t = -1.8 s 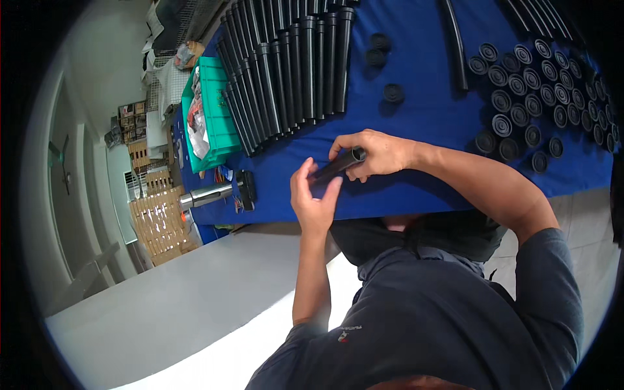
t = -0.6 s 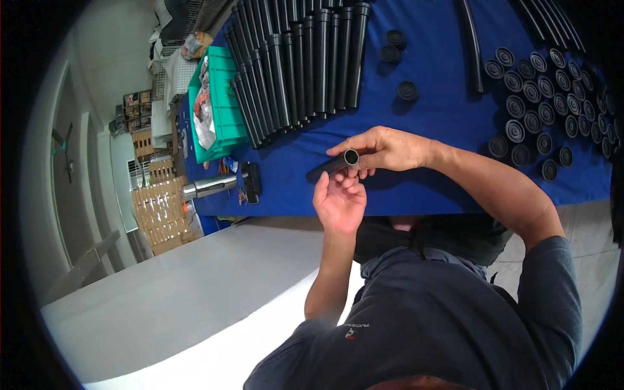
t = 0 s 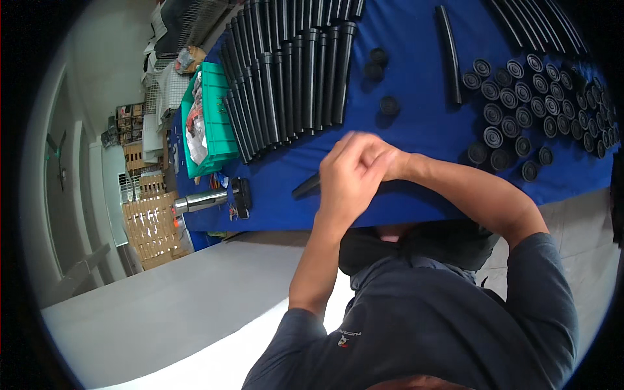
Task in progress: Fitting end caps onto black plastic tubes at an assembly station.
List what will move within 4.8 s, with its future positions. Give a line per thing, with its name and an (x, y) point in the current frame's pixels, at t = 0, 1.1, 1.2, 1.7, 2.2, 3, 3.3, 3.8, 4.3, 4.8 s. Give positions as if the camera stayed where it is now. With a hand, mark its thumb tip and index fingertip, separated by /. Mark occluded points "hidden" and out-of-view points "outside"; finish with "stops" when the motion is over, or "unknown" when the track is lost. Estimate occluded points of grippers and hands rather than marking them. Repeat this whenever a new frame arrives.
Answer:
black plastic tube: (314, 182) (311, 180) (309, 180) (324, 180) (302, 187) (308, 177) (307, 176) (310, 174) (317, 173) (318, 174)
round black end cap: (389, 106) (338, 143) (337, 142) (342, 145) (342, 155) (357, 153) stops
left hand: (387, 152)/(375, 141) (337, 144)/(328, 139) (331, 144)/(321, 137) (321, 172)/(334, 161) (292, 188)/(304, 176) (320, 168)/(318, 160) (323, 167)/(321, 160) (321, 165)/(322, 159) (308, 178)/(308, 165) (313, 180)/(312, 168)
right hand: (346, 177)/(333, 162) (337, 157)/(328, 132) (338, 155)/(330, 135) (339, 145)/(337, 142) (343, 165)/(336, 152) (351, 167)/(342, 150) stops

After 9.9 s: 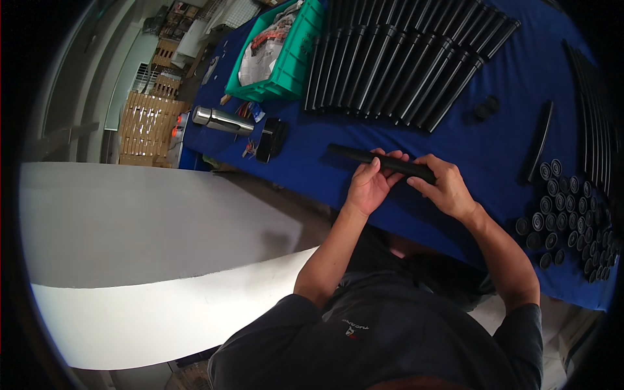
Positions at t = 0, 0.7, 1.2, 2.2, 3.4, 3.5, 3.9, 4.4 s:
left hand: (375, 157)/(383, 152) (373, 158)/(384, 151) (367, 157)/(381, 150) (357, 155)/(374, 151) (359, 156)/(373, 149) (360, 155)/(374, 149) (364, 155)/(378, 149) (367, 158)/(377, 150)

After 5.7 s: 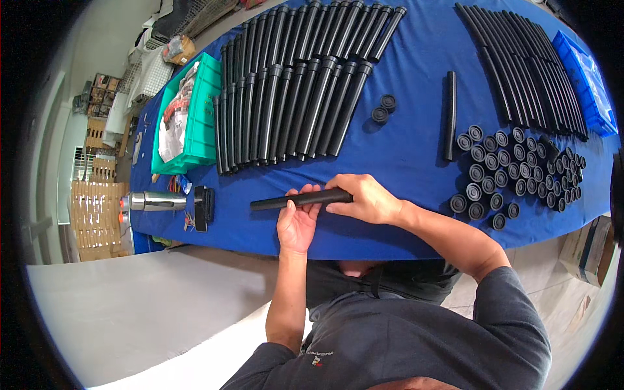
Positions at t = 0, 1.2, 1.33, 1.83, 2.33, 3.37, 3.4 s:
black plastic tube: (299, 200) (299, 198) (298, 198) (298, 186) (301, 204) (277, 109) (276, 109)
round black end cap: (346, 195) (346, 194) (345, 193) (350, 177) (341, 188) (290, 65) (289, 65)
left hand: (289, 201)/(294, 191) (291, 200)/(295, 190) (290, 199)/(295, 189) (292, 205)/(287, 202) (307, 211)/(303, 194) (286, 102)/(278, 81) (286, 102)/(278, 81)
right hand: (334, 205)/(332, 188) (333, 202)/(331, 186) (332, 200)/(329, 184) (334, 189)/(330, 178) (330, 202)/(324, 184) stops

